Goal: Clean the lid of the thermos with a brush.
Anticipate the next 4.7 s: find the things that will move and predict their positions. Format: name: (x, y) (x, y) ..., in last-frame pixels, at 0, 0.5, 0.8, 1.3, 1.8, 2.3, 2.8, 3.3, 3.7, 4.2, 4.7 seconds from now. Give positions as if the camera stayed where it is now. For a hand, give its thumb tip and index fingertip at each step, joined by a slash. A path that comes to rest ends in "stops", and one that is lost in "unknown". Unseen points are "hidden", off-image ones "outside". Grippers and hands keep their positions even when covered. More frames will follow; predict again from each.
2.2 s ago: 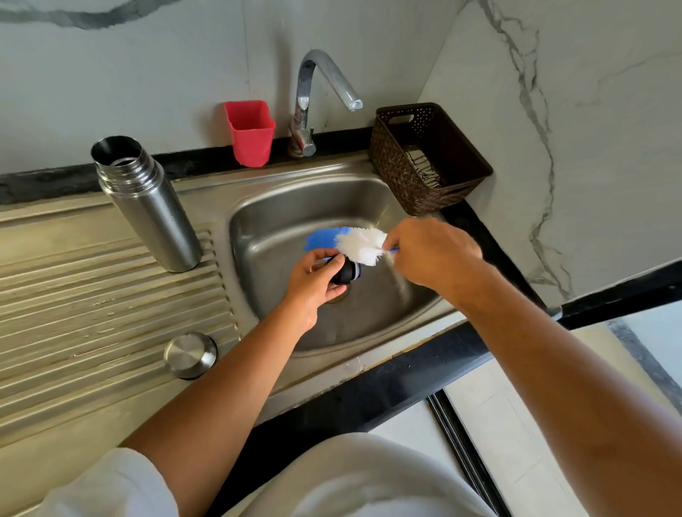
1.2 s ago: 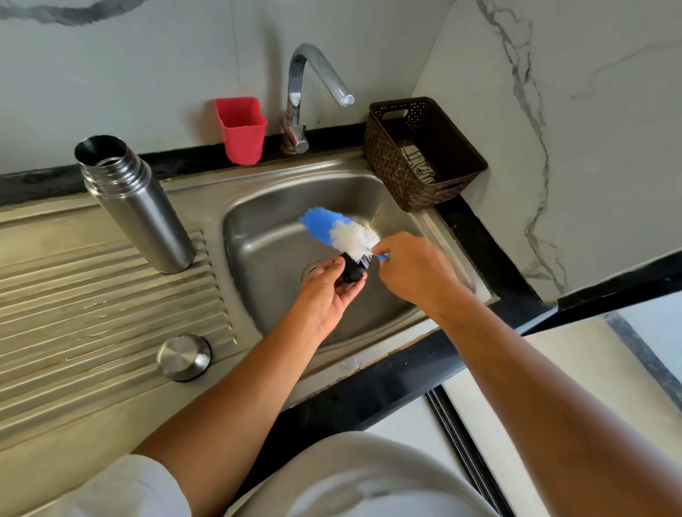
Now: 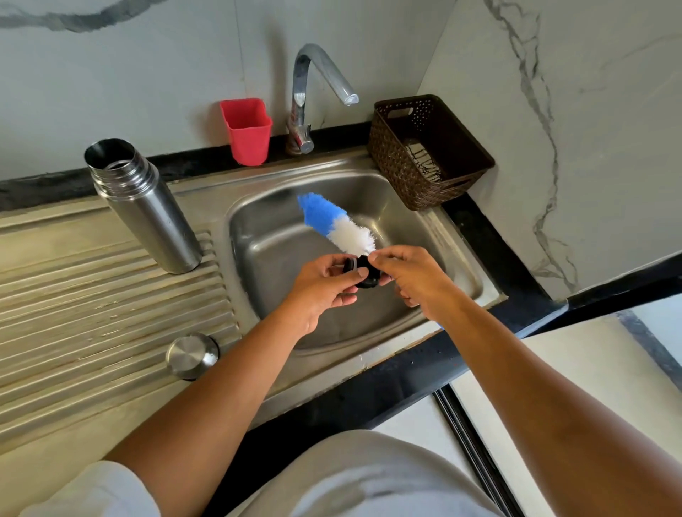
blue and white bottle brush: (352, 237) (373, 245) (368, 245) (360, 244) (366, 254) (383, 260) (370, 253) (364, 261) (359, 249) (356, 257) (353, 239)
black thermos stopper: (364, 272) (371, 273) (361, 269) (340, 261) (328, 245) (353, 260) (367, 280) (334, 279) (358, 276) (326, 271) (339, 262)
left hand: (363, 272)/(357, 263) (380, 275)/(368, 264) (369, 273)/(355, 261) (345, 253)/(346, 264) (321, 244)/(338, 252) (342, 255)/(352, 264) (365, 274)/(364, 273) (337, 269)/(332, 269) (357, 269)/(356, 274) (330, 257)/(334, 264) (340, 246)/(348, 252)
right hand: (372, 254)/(370, 261) (411, 257)/(400, 248) (409, 261)/(397, 255) (399, 266)/(383, 255) (400, 276)/(387, 270) (416, 276)/(403, 272) (409, 267)/(394, 256) (409, 267)/(396, 256) (403, 263)/(387, 252) (404, 269)/(381, 260) (390, 262)/(374, 251)

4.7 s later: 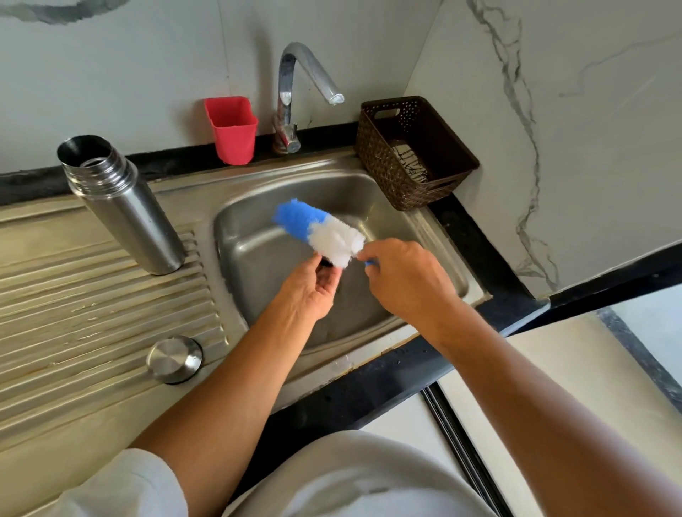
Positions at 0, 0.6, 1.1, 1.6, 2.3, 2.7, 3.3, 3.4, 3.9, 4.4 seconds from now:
blue and white bottle brush: (338, 240) (352, 257) (370, 264) (366, 259) (355, 265) (355, 247) (333, 255) (319, 254) (280, 268) (281, 271)
black thermos stopper: (325, 262) (318, 244) (341, 262) (348, 277) (332, 276) (336, 264) (287, 252) (250, 261) (166, 300) (172, 302)
steel thermos cup lid: (175, 359) (175, 359) (175, 359) (175, 359) (175, 359) (175, 359) (175, 359) (175, 359) (175, 359) (181, 343)
left hand: (326, 246)/(334, 252) (315, 246)/(325, 250) (334, 263)/(341, 263) (337, 273)/(341, 269) (338, 268)/(338, 267) (332, 257)/(328, 258) (281, 249)/(273, 240) (252, 260)/(239, 244) (187, 301)/(158, 276) (215, 338)/(160, 310)
right hand: (375, 263)/(359, 251) (382, 284)/(369, 278) (396, 279)/(383, 274) (402, 277)/(387, 268) (402, 281)/(383, 269) (392, 271)/(376, 259) (363, 281)/(352, 273) (349, 281)/(338, 273) (308, 292)/(299, 286) (311, 296)/(299, 289)

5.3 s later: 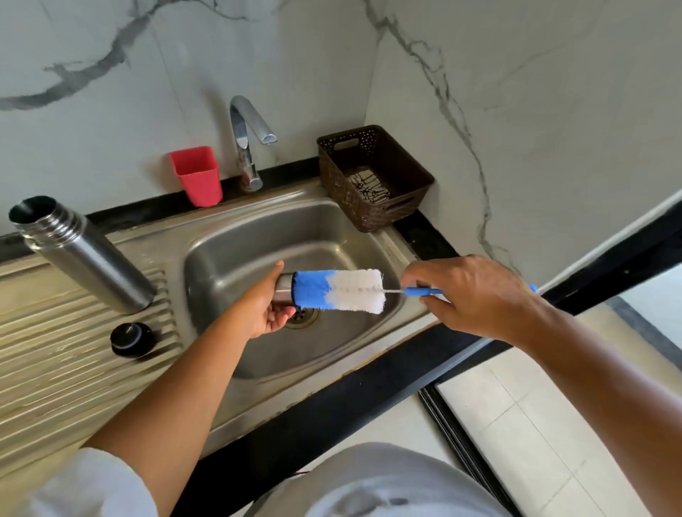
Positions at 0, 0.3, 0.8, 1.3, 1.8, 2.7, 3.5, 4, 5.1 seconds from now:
blue and white bottle brush: (360, 291) (355, 257) (344, 264) (344, 268) (334, 269) (344, 256) (345, 262) (347, 260) (353, 250)
steel thermos cup lid: (285, 289) (290, 282) (284, 276) (281, 257) (277, 265) (287, 279) (284, 276) (293, 292) (300, 289)
left hand: (286, 261)/(294, 298) (293, 254)/(304, 294) (282, 252)/(294, 274) (278, 248)/(287, 240) (276, 242)/(280, 253) (286, 257)/(298, 286) (285, 256)/(296, 278) (295, 267)/(306, 300) (295, 268)/(314, 306)
right hand: (424, 293)/(404, 282) (419, 242)/(407, 243) (393, 262)/(391, 259) (383, 271)/(381, 280) (378, 267)/(378, 278) (390, 236)/(395, 236) (391, 252)/(397, 253) (392, 234)/(401, 236) (393, 229)/(393, 227)

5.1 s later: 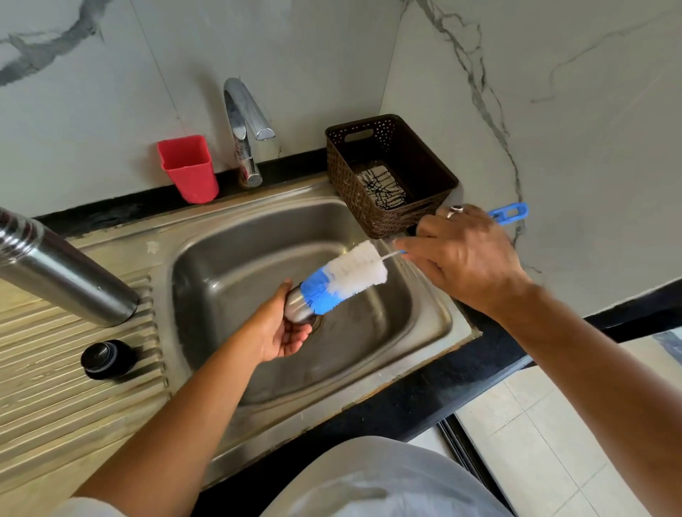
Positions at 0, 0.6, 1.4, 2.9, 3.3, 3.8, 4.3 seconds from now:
blue and white bottle brush: (360, 268) (358, 268) (366, 301) (343, 304) (351, 304) (308, 299) (317, 287)
steel thermos cup lid: (298, 305) (297, 302) (293, 286) (265, 289) (255, 299) (286, 307) (284, 309)
left hand: (294, 279)/(314, 323) (296, 273)/(311, 318) (296, 290)/(299, 263) (263, 274)/(264, 278) (256, 289)/(256, 299) (281, 294)/(287, 298) (277, 302)/(282, 305)
right hand: (409, 246)/(408, 242) (404, 252)/(412, 249) (408, 301)/(406, 314) (386, 310)/(381, 320) (395, 316)/(391, 320) (342, 322)/(328, 316) (350, 310)/(339, 301)

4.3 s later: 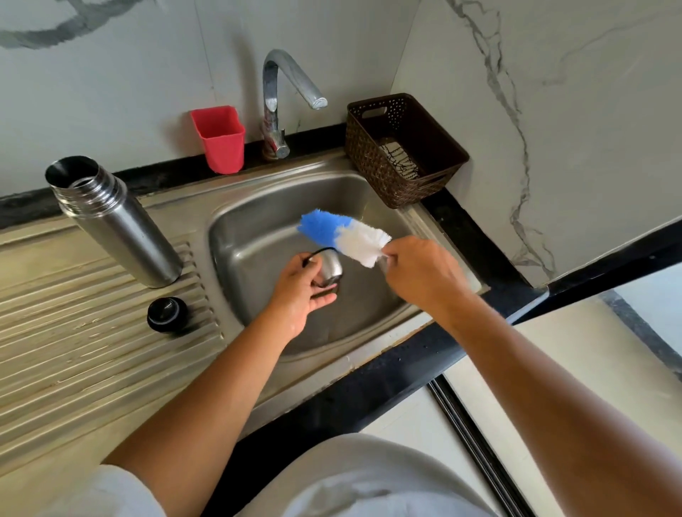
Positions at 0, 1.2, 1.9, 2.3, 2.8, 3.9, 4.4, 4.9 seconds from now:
blue and white bottle brush: (363, 243) (371, 234) (359, 261) (370, 264) (387, 259) (356, 238) (352, 252) (364, 260)
steel thermos cup lid: (326, 267) (352, 270) (347, 279) (329, 274) (366, 275) (327, 248) (316, 225) (336, 244)
left hand: (320, 261)/(324, 263) (346, 261)/(355, 269) (346, 280)/(345, 283) (328, 279)/(331, 278) (359, 285)/(362, 283) (284, 232)/(330, 229) (312, 225)/(320, 220) (328, 254)/(330, 246)
right hand: (396, 261)/(381, 256) (362, 257)/(371, 271) (387, 272)/(369, 257) (403, 262)/(372, 256) (419, 251)/(386, 248) (387, 266)/(363, 241) (375, 286)/(364, 260) (380, 287)/(371, 267)

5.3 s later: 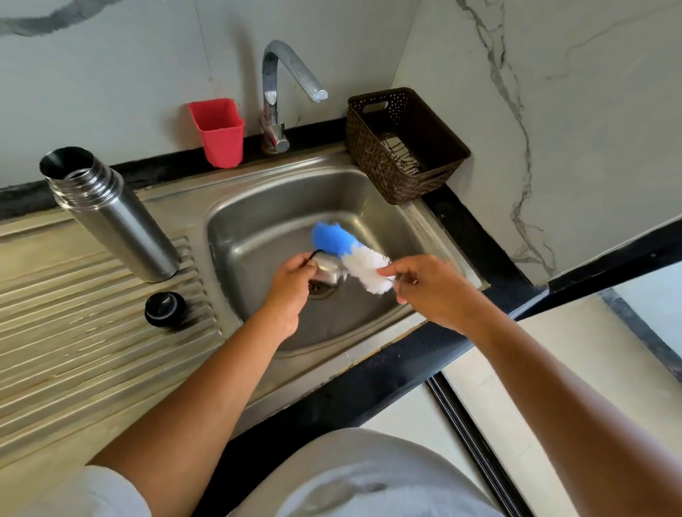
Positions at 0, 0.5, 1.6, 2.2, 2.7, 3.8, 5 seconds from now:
blue and white bottle brush: (369, 268) (356, 265) (364, 252) (375, 257) (357, 266) (365, 230) (363, 247)
steel thermos cup lid: (326, 270) (337, 280) (332, 248) (349, 246) (335, 285) (317, 258) (332, 266)
left hand: (313, 263)/(325, 256) (316, 246)/(338, 260) (319, 246)/(334, 241) (330, 258)/(340, 246) (330, 274)/(334, 268) (310, 256)/(316, 251) (323, 258)/(331, 252)
right hand: (408, 282)/(379, 271) (387, 285)/(370, 270) (387, 281)/(369, 256) (392, 285)/(379, 265) (387, 288)/(361, 268) (406, 246)/(390, 238) (402, 264)/(391, 277)

